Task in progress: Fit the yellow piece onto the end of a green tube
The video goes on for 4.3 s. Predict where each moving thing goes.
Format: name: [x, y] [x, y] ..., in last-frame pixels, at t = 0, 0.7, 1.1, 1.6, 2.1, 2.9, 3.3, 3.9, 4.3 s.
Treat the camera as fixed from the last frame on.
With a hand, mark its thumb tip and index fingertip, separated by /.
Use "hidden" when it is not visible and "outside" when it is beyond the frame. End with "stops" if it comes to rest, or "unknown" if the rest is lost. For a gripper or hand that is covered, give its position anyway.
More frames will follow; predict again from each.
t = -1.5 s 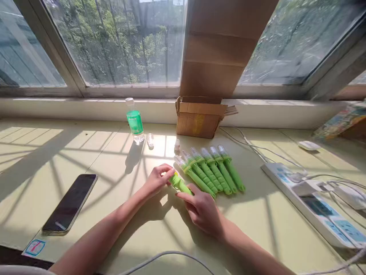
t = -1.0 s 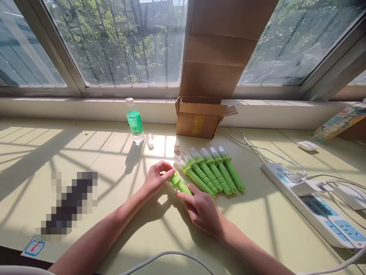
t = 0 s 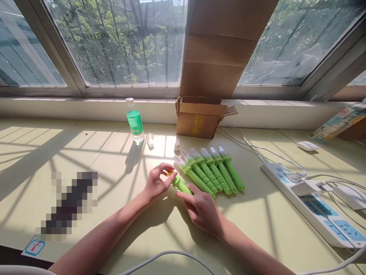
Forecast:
left hand: [175, 173]/[174, 172] [179, 174]/[173, 168] [179, 174]/[174, 166] [180, 173]/[176, 173] [179, 173]/[176, 173] [180, 174]/[177, 173] [183, 180]/[170, 177] [183, 184]/[173, 175] [183, 184]/[172, 176]

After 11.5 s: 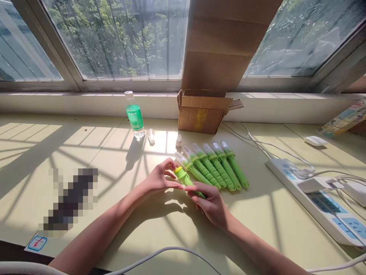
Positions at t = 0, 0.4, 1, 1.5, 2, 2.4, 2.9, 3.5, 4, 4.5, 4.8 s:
left hand: [185, 189]/[174, 173] [184, 184]/[172, 171] [186, 188]/[173, 172] [184, 180]/[175, 173] stops
right hand: [190, 196]/[184, 194] [187, 192]/[181, 182] [189, 190]/[185, 176] [190, 189]/[186, 176] [192, 188]/[186, 176] [191, 187]/[187, 176] [191, 185]/[186, 177] stops

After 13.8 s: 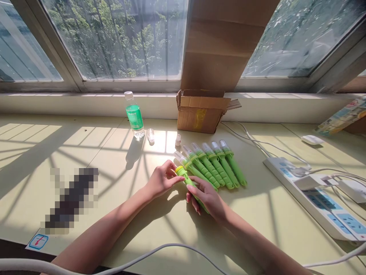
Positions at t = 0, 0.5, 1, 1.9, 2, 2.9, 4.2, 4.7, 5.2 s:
right hand: [185, 183]/[181, 182] [183, 185]/[179, 182] [186, 182]/[181, 184] [189, 181]/[188, 191] [189, 181]/[188, 191] [189, 180]/[186, 184] [189, 181]/[191, 182] [189, 178]/[186, 190] [185, 185]/[188, 184]

